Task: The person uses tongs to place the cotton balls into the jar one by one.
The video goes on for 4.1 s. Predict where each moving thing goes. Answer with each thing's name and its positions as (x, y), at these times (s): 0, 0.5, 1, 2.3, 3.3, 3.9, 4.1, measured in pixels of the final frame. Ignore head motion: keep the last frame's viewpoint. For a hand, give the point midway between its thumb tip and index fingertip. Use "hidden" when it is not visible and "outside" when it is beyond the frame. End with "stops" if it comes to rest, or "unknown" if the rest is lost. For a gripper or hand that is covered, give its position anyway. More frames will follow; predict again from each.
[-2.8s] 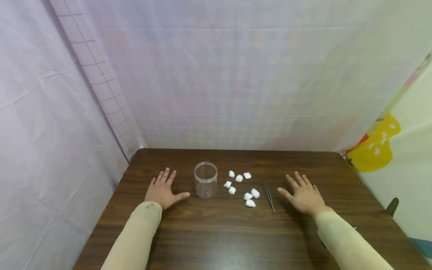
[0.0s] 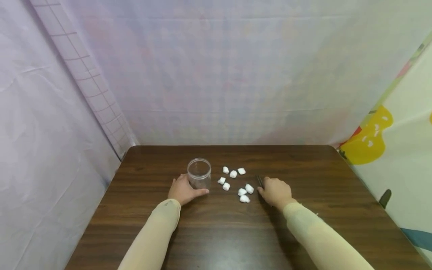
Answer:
metal tweezers: (261, 184) (263, 177) (267, 179) (259, 189) (259, 186) (248, 166) (236, 160)
white cotton ball: (249, 188) (249, 188) (249, 188) (249, 188) (252, 185) (239, 165) (227, 159)
right hand: (268, 186) (270, 182) (273, 182) (266, 189) (269, 185) (257, 168) (248, 162)

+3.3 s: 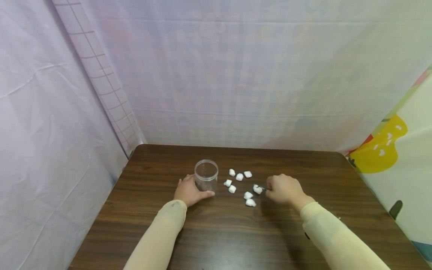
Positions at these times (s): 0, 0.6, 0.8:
metal tweezers: (265, 190) (255, 169) (243, 163)
white cotton ball: (258, 189) (246, 168) (234, 161)
right hand: (275, 189) (265, 172) (255, 165)

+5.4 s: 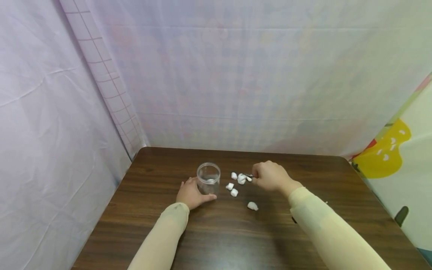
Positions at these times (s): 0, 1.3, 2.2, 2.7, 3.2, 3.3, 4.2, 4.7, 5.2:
metal tweezers: (251, 176) (220, 173) (224, 172) (249, 180) (261, 197) (262, 198) (261, 203) (261, 204) (259, 198)
white cotton ball: (242, 177) (211, 174) (216, 189) stops
right hand: (260, 178) (230, 174) (235, 173) (257, 183) (269, 196) (271, 198) (272, 203) (272, 202) (269, 196)

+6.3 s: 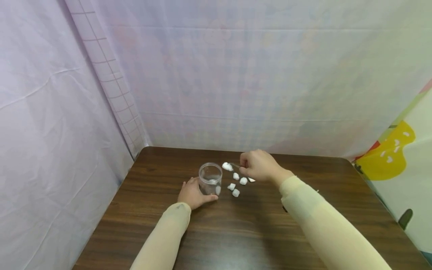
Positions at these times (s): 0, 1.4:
metal tweezers: (238, 167) (223, 173)
white cotton ball: (227, 167) (213, 186)
right hand: (247, 168) (234, 174)

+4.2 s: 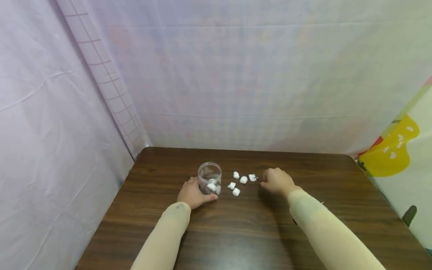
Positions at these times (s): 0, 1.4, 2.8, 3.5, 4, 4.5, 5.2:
metal tweezers: (261, 179) (263, 176) (226, 170) (224, 174) (226, 170) (241, 168) (259, 178)
white cotton ball: (252, 178) (254, 173) (215, 168) (215, 174) (215, 189) stops
right hand: (269, 182) (272, 177) (237, 172) (236, 174) (237, 173) (249, 170) (266, 179)

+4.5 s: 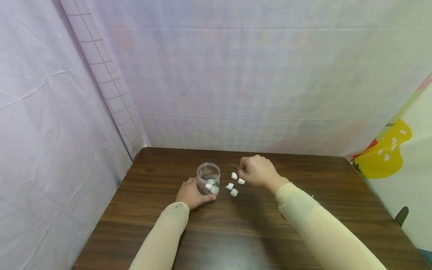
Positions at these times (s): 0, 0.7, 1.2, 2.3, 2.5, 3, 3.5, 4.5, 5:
metal tweezers: (240, 168) (257, 179) (254, 180) (252, 181) (252, 181) (252, 180) (253, 178) (238, 164) (224, 168)
white cotton ball: (242, 181) (242, 181) (242, 181) (242, 181) (242, 181) (244, 179) (243, 177) (226, 162) (212, 168)
right hand: (247, 170) (264, 180) (261, 181) (261, 183) (261, 182) (262, 181) (262, 179) (247, 166) (235, 170)

